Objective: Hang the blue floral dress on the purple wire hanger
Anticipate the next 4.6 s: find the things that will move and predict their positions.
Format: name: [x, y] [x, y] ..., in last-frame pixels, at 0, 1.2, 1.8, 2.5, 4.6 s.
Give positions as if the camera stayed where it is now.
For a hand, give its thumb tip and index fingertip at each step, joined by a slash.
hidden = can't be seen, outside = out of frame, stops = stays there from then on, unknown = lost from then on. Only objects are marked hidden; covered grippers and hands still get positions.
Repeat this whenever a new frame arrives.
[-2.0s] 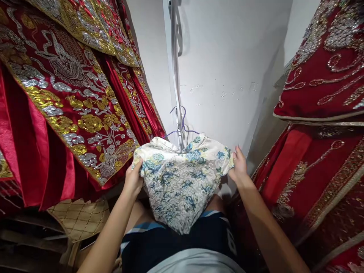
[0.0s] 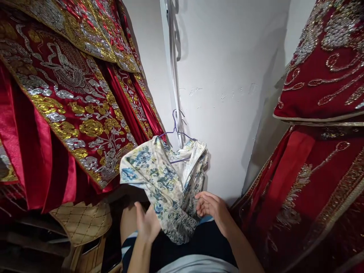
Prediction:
blue floral dress: [168, 186] [167, 184] [183, 175] [182, 178] [196, 207]
purple wire hanger: [177, 139] [177, 139] [181, 146] stops
left hand: [145, 198]/[160, 192] [168, 202]/[170, 198] [180, 203]/[180, 201] [181, 176]/[181, 171] [191, 186]/[192, 176]
right hand: [201, 192]/[195, 200] [182, 198]/[186, 204] [177, 198]/[180, 205] [182, 142]/[182, 147] [192, 183]/[186, 190]

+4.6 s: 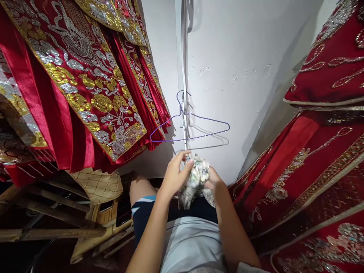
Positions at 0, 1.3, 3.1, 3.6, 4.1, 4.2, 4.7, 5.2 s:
blue floral dress: [196, 179] [187, 169] [186, 158] [187, 154] [157, 182] [144, 195] [157, 192] [186, 162]
purple wire hanger: [188, 127] [188, 127] [182, 116] [179, 110] [160, 143] [153, 156] [158, 160] [193, 125]
left hand: [193, 162]/[195, 154] [152, 164]/[151, 165] [157, 117]/[155, 123] [163, 117]/[161, 121] unknown
right hand: [194, 161]/[187, 166] [213, 136]/[214, 138] unknown

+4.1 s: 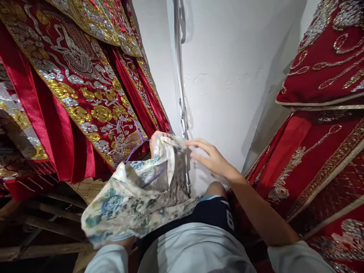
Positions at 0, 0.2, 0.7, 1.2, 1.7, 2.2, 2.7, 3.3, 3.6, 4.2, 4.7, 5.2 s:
blue floral dress: [159, 188] [146, 203] [159, 199] [186, 166] [188, 166] [182, 163] [177, 162] [179, 159] [185, 161] [180, 160] [190, 170] [197, 198]
purple wire hanger: [160, 149] [154, 163] [159, 166] [192, 129] [184, 130] stops
right hand: [191, 160]/[183, 152] [197, 149]/[195, 153] [215, 155]/[214, 163] [244, 138]/[243, 140] [234, 146]/[233, 145] [192, 175]/[195, 181] [189, 179]/[189, 184] [188, 120]/[189, 126] [186, 130]/[186, 136] [194, 162]/[195, 168] [199, 177]/[200, 182] [194, 192]/[190, 183]

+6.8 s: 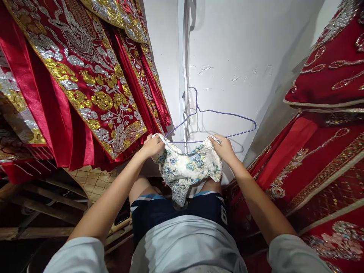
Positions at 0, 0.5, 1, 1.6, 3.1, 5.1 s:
blue floral dress: [187, 167] [185, 168] [185, 168] [185, 167] [189, 159] [175, 157]
purple wire hanger: [202, 124] [202, 124] [202, 125] [199, 127] [191, 116] [188, 122]
right hand: [210, 137]/[214, 144] [209, 139]/[214, 146] [208, 138]/[214, 147] [200, 142]/[203, 150] [231, 137]/[220, 137] [195, 179]/[199, 183]

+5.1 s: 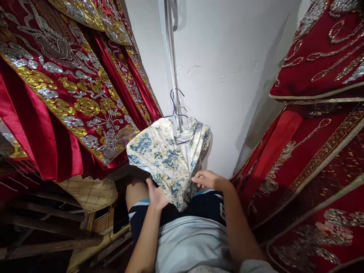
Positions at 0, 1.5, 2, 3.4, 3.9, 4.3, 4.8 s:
blue floral dress: [169, 159] [172, 157] [176, 156] [182, 159] [188, 183] [187, 185] [191, 185]
right hand: [190, 180]/[195, 184] [180, 179]/[181, 183] [175, 127]/[176, 131] [179, 168]/[181, 171] [190, 167]/[193, 171] [194, 162]/[189, 175] [194, 162]/[193, 160]

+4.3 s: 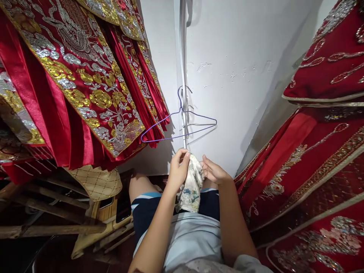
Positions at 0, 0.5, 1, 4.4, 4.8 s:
blue floral dress: [192, 182] [195, 182] [181, 170] [185, 163] [180, 149]
purple wire hanger: [180, 125] [180, 125] [180, 125] [198, 129] [188, 109]
left hand: [190, 154]/[191, 156] [172, 200]/[167, 201] [157, 166]/[145, 174] [170, 154]/[174, 151] [153, 150]/[157, 146]
right hand: [200, 160]/[193, 173] [199, 160]/[198, 158] [194, 139]/[192, 138] [246, 146]/[241, 147] [235, 127]/[234, 126]

